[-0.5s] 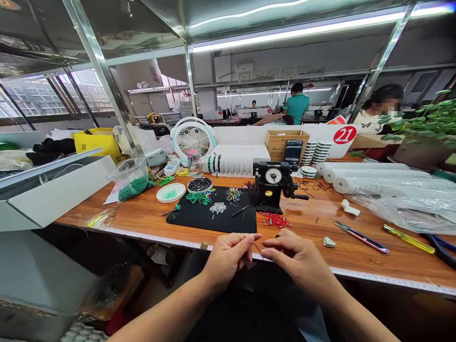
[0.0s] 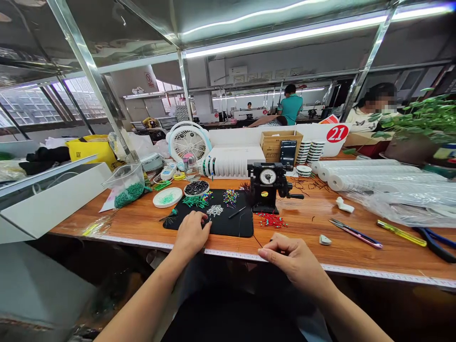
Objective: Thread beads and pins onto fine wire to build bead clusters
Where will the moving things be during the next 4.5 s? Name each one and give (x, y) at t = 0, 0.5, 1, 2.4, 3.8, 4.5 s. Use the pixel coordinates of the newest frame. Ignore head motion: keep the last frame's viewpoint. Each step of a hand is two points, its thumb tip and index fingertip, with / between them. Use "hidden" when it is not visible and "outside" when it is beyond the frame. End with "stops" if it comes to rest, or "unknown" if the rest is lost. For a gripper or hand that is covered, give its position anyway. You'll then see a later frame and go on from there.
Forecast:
left hand: (211, 220)/(210, 217) (216, 215)/(217, 217) (240, 222)/(241, 223) (255, 231)/(261, 229) (261, 239)/(265, 243) (262, 246)/(267, 254)
right hand: (260, 249)/(263, 261) (254, 250)/(256, 262) (244, 236)/(251, 245) (257, 225)/(252, 224) (270, 238)/(267, 243) (270, 244)/(270, 249)

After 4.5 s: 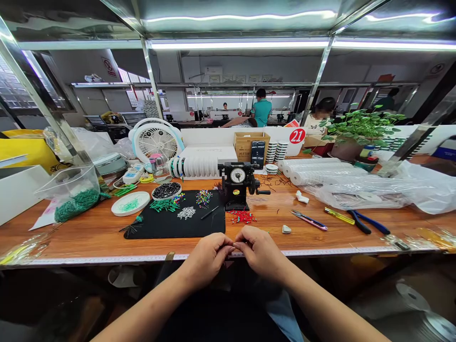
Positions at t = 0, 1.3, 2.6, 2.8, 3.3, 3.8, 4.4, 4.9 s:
thin wire with dark brown sleeve: (234, 244) hidden (221, 233) (223, 230) (224, 235) (222, 230) (222, 231) (217, 233)
left hand: (231, 246)/(236, 253) (237, 278)/(237, 281) (219, 239)/(216, 247) (222, 239)/(216, 247) (224, 240)/(217, 248) (219, 238)/(216, 243) (217, 238)/(213, 245) (217, 235)/(217, 243)
right hand: (239, 242)/(239, 248) (210, 264)/(206, 259) (232, 246)/(231, 249) (235, 235)/(229, 230) (237, 232)/(234, 239) (229, 240)/(229, 243) (226, 235)/(226, 235) (223, 229)/(218, 234)

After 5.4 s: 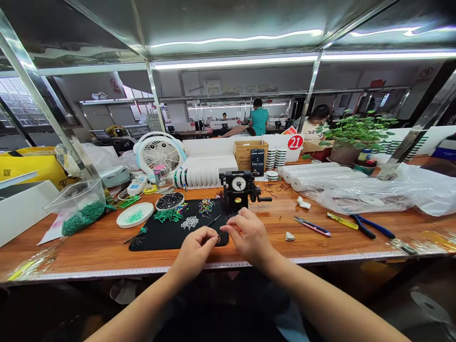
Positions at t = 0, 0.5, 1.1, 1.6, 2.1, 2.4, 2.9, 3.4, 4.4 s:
left hand: (218, 239)/(220, 244) (216, 244)/(220, 248) (214, 237)/(213, 243) (212, 249)/(221, 248) (211, 237)/(211, 243) (209, 247)/(216, 246) (210, 238)/(210, 243) (209, 248)/(216, 244) (207, 245)/(214, 242)
right hand: (223, 229)/(225, 230) (222, 237)/(218, 239) (216, 244)/(219, 248) (219, 230)/(216, 234) (215, 250)/(215, 255) (216, 235)/(212, 239) (211, 246)/(215, 249) (214, 228)/(211, 232) (212, 228)/(209, 233)

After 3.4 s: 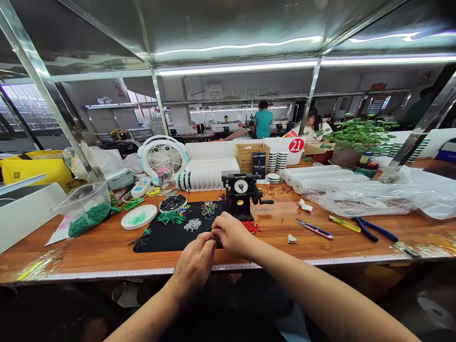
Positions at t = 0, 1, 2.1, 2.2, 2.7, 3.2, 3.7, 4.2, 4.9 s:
thin wire with dark brown sleeve: (216, 238) (214, 236) (221, 234) (224, 234) (229, 236) (231, 241) (231, 244) (231, 245) (228, 241)
left hand: (212, 250)/(219, 246) (210, 247)/(217, 244) (213, 242)/(225, 241) (220, 237)/(227, 238) (227, 236)/(230, 236) (231, 241)/(232, 244) (231, 246)/(231, 250) (232, 247)/(230, 250) (227, 241)/(226, 248)
right hand: (217, 230)/(214, 234) (215, 230)/(212, 235) (225, 236)/(222, 242) (226, 230)/(226, 236) (230, 227)/(230, 233) (230, 242)/(233, 240) (229, 239)/(235, 243) (233, 240)/(234, 246) (230, 235)/(231, 239)

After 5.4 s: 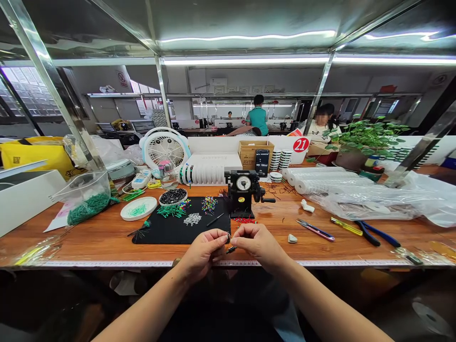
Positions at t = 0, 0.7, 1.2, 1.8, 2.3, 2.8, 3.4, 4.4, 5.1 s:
thin wire with dark brown sleeve: (229, 240) (231, 242) (235, 245) (234, 247) (233, 245) (230, 227) (215, 250) (218, 253) (223, 256)
green bead and pin cluster: (231, 250) (231, 249) hidden hidden (232, 250) (235, 246) (223, 269) (224, 271) (225, 267)
left hand: (228, 236)/(228, 242) (231, 240)/(230, 244) (236, 245)/(234, 248) (239, 247)/(236, 251) (236, 246)/(233, 250) (231, 238)/(229, 240) (219, 256)/(211, 263) (223, 260)/(216, 269) (223, 261)/(217, 266)
right hand: (231, 239)/(236, 243) (233, 243)/(238, 246) (238, 245)/(241, 248) (238, 248)/(237, 248) (232, 240)/(235, 237) (228, 230)/(233, 234) (213, 257)/(219, 256) (214, 259)/(226, 260) (222, 247)/(229, 254)

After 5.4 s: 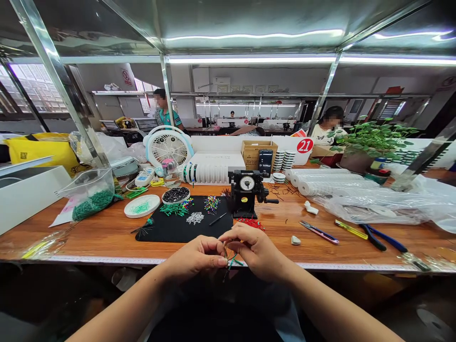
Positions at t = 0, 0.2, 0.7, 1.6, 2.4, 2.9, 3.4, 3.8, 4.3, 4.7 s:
thin wire with dark brown sleeve: (227, 251) (229, 255) (230, 255) (230, 255) (228, 256) (231, 258) (229, 256) (228, 254) (226, 260) (224, 255)
right hand: (232, 244)/(221, 242) (233, 243)/(223, 245) (240, 248)/(223, 247) (240, 245)/(226, 244) (239, 251)/(229, 251) (232, 249)/(232, 255) (232, 256)/(237, 260) (230, 257)/(229, 254) (223, 268)/(232, 262) (227, 256)/(228, 255)

